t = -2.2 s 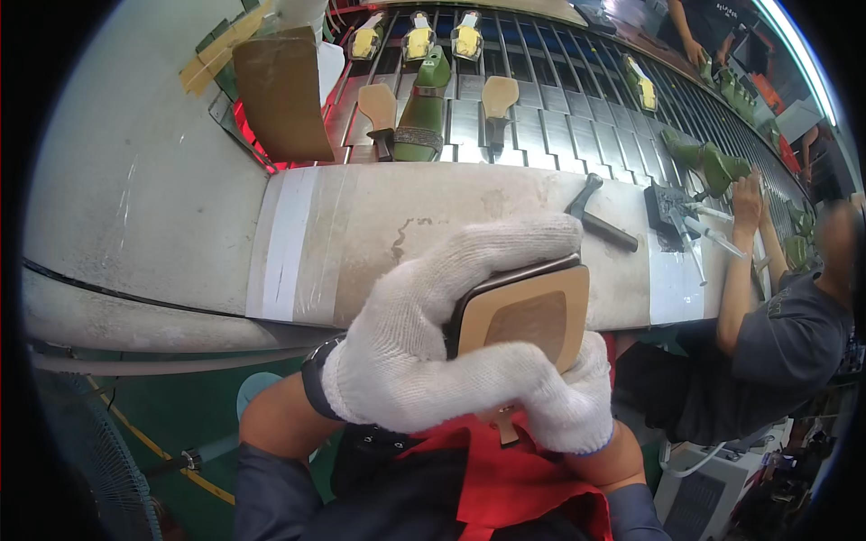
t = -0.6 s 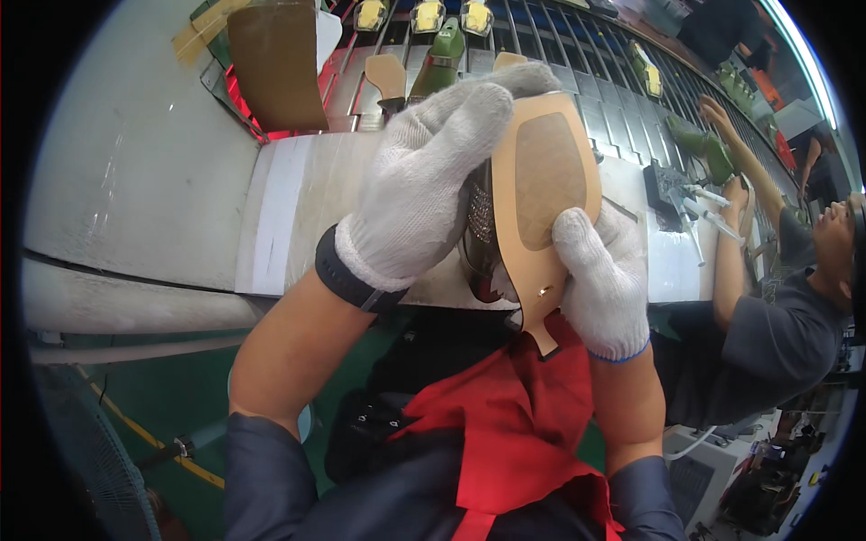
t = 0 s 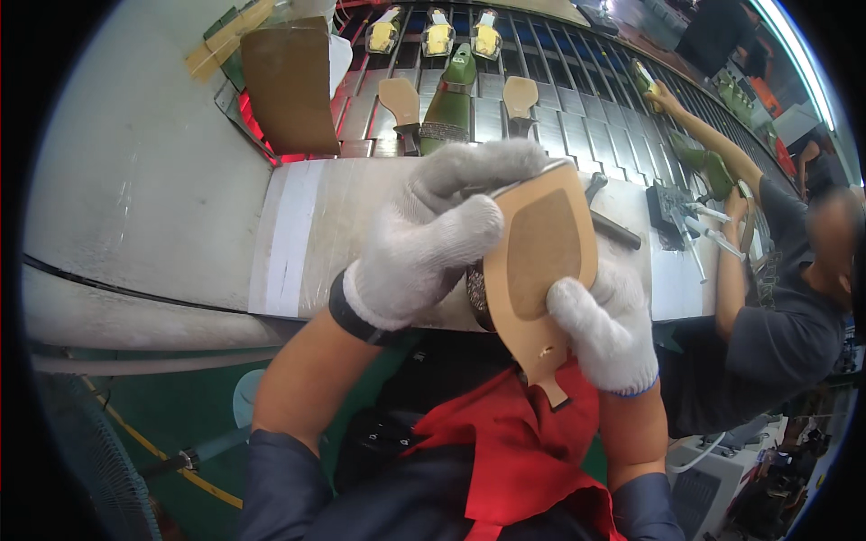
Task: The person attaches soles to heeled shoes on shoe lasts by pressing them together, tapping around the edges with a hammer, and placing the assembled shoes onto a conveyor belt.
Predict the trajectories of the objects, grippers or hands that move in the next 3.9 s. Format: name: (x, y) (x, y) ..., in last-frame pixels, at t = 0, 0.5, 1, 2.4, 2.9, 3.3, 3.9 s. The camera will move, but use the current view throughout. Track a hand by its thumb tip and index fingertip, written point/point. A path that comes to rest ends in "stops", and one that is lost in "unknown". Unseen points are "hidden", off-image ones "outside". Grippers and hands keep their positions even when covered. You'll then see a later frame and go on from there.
green shoe last with silver glitter-strap upper: (482, 277) (453, 290) (440, 285) (471, 298) (460, 269) (459, 266) (436, 263)
tan sole with silver heel: (537, 277) (416, 333) (400, 342) (498, 323) (480, 303) (477, 301) (458, 288)
left hand: (487, 212)/(520, 149) (364, 245)/(406, 218) (381, 258)/(386, 231) (468, 170)/(501, 201) (413, 170)/(494, 200) (421, 174)/(494, 204) (473, 143)/(485, 174)
right hand: (552, 280)/(519, 274) (441, 367)/(455, 354) (418, 359)/(447, 360) (492, 258)/(487, 199) (503, 290)/(485, 236) (500, 292)/(486, 232) (466, 223)/(458, 187)

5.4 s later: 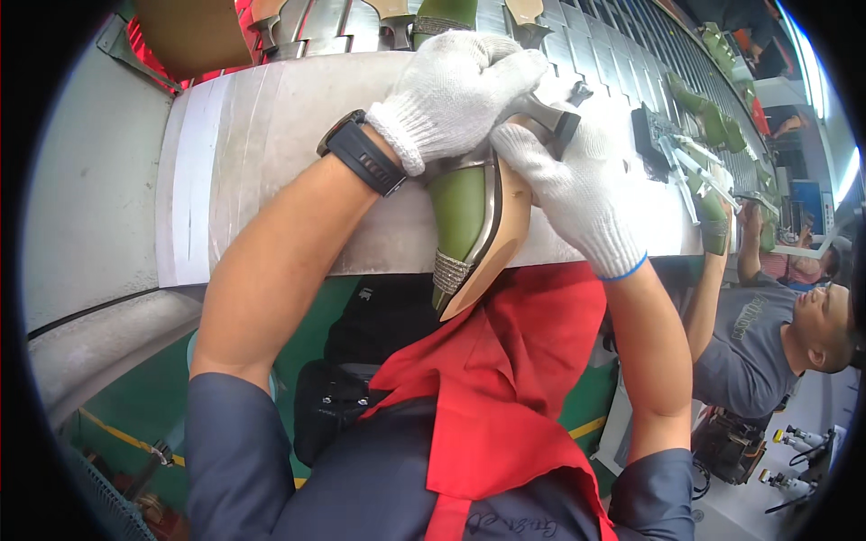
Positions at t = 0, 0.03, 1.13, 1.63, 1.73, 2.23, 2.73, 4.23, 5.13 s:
green shoe last with silver glitter-strap upper: (463, 203) (463, 203) (458, 175) (456, 181) (455, 180) (458, 178) (495, 182) (534, 183) (537, 183)
tan sole with silver heel: (509, 210) (509, 209) (471, 211) (453, 225) (449, 226) (441, 249) (506, 227) (545, 197) (548, 203)
dark cobbler's hammer: (579, 95) (579, 95) (579, 95) (579, 95) (579, 95) (579, 95) (579, 151) (649, 145) (584, 285)
left hand: (533, 63)/(525, 81) (532, 63)/(525, 81) (441, 244)/(418, 153) (441, 257)/(438, 177) (442, 258)/(440, 180) (456, 273)/(445, 176) (479, 301)/(462, 187) (496, 230)/(551, 138) (511, 236)/(547, 141)
right hand: (492, 133)/(506, 108) (494, 134)/(508, 111) (483, 213)/(488, 134) (480, 221)/(475, 150) (482, 220)/(477, 149) (484, 218)/(479, 155) (584, 102)/(584, 85) (616, 137)/(596, 121) (535, 266)/(562, 231)

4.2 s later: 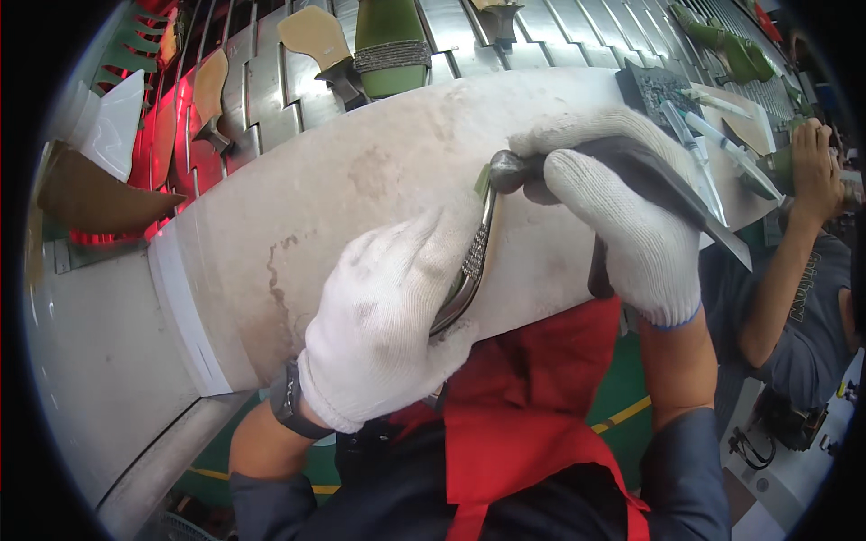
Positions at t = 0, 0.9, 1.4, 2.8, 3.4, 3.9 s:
green shoe last with silver glitter-strap upper: (467, 257) (460, 267) (426, 283) (477, 248) (224, 270) (506, 397)
tan sole with silver heel: (483, 270) (478, 290) (446, 321) (488, 274) (312, 269) (545, 361)
dark cobbler's hammer: (616, 162) (516, 401) (495, 415) (618, 287) (603, 213) outside
left hand: (442, 314)/(468, 197) (453, 324)/(450, 218) (417, 355)/(394, 244) (466, 294)/(456, 180) (419, 339)/(248, 67) (553, 365)/(626, 283)
right hand: (559, 166)/(532, 143) (465, 374)/(473, 352) (443, 402)/(440, 381) (564, 265)/(552, 239) (552, 177)/(538, 173) outside/(687, 512)

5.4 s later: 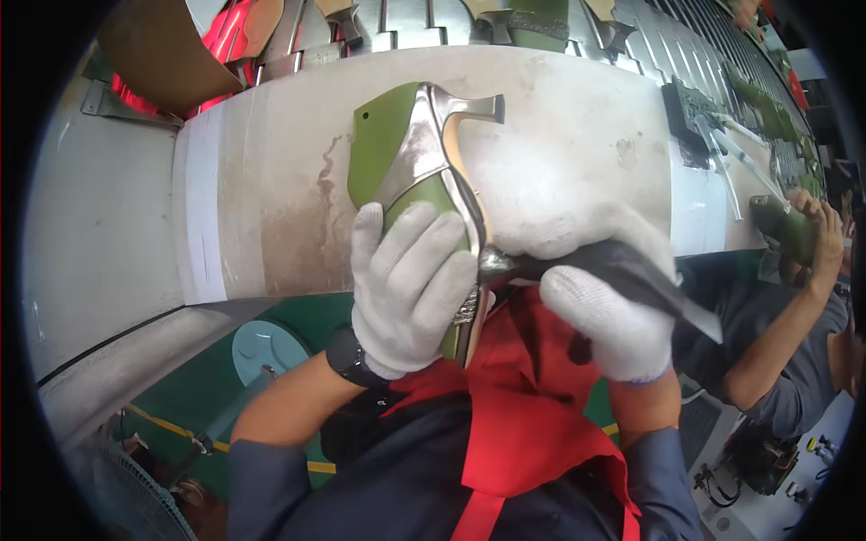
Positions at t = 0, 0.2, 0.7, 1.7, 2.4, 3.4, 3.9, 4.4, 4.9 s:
green shoe last with silver glitter-strap upper: (413, 183) (411, 193) (416, 190) (422, 200) (417, 196) (409, 194) (420, 195) (409, 195) (408, 191)
tan sole with silver heel: (467, 176) (463, 185) (471, 189) (473, 183) (467, 181) (472, 200) (480, 176) (465, 173) (461, 189)
dark cobbler's hammer: (602, 268) (603, 289) (545, 427) (580, 185) (575, 142) (543, 95) (548, 137) (541, 116) (655, 297)
left hand: (478, 275)/(472, 246) (461, 275)/(467, 256) (470, 277)/(467, 248) (478, 288)/(474, 280) (473, 276)/(472, 273) (479, 279)/(480, 272) (489, 282)/(486, 276) (481, 280)/(479, 275) (464, 275)/(465, 261)
right hand: (550, 284)/(541, 234) (529, 314)/(531, 269) (493, 417)/(493, 388) (524, 205)/(514, 181) (505, 172)/(483, 162) (471, 115)/(468, 115) (493, 164)/(505, 151) (468, 152)/(465, 144) (599, 313)/(596, 228)

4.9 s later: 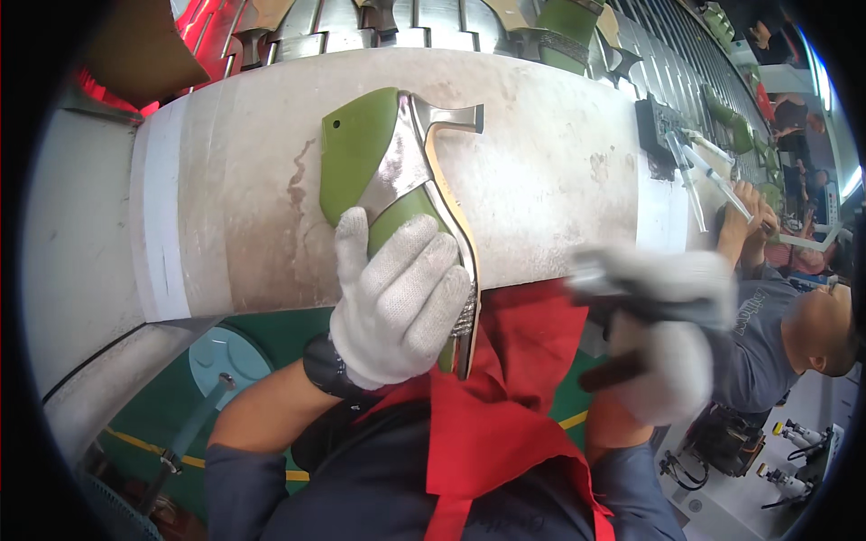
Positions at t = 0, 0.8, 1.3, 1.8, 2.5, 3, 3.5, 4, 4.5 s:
green shoe last with silver glitter-strap upper: (395, 196) (366, 152) outside outside stops
tan sole with silver heel: (451, 196) (348, 225) outside hidden hidden hidden hidden hidden hidden
dark cobbler's hammer: (649, 308) (530, 173) stops
green shoe last with silver upper and yellow underside: hidden outside outside outside outside outside outside (293, 210) (216, 188)
tan sole with silver heel: (616, 41) (616, 41) (616, 41) (610, 4) (619, 55) outside outside (394, 214) (422, 107)
left hand: (447, 284)/(459, 272) (146, 194)/(258, 98) (452, 136)/(457, 110) (502, 167)/(494, 123) (485, 188)/(498, 138) (497, 201)/(509, 148) (487, 191)/(497, 140) (298, 182)/(245, 130) (184, 204)/(197, 153)
right hand: (604, 325)/(594, 245) (593, 199)/(485, 174) outside (620, 4)/(624, 5) (617, 30)/(623, 35) outside outside (382, 162)/(342, 176) (459, 80)/(512, 53)

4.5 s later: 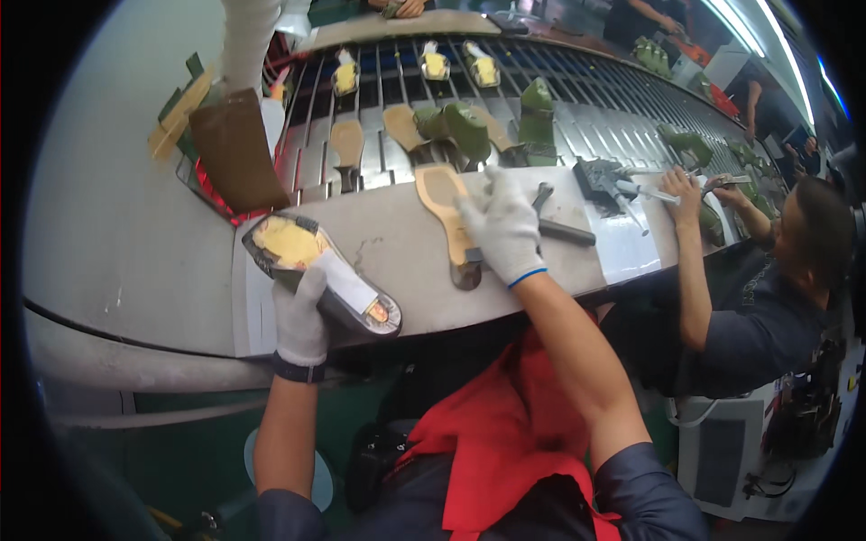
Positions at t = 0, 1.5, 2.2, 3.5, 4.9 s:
green shoe last with silver upper and yellow underside: (322, 270) (397, 228) (413, 261) (442, 243) (430, 319)
tan sole with silver heel: (448, 216) (532, 311) (442, 317) (472, 310) (456, 364)
left hand: (315, 265)/(315, 243) (372, 203)/(371, 152) (419, 317)/(425, 212) (392, 232)/(463, 216) (403, 321)/(379, 298)
right hand: (465, 195)/(490, 170) (527, 330)/(512, 321) (450, 343)/(429, 344) (478, 326)/(448, 322) (446, 387)/(447, 381)

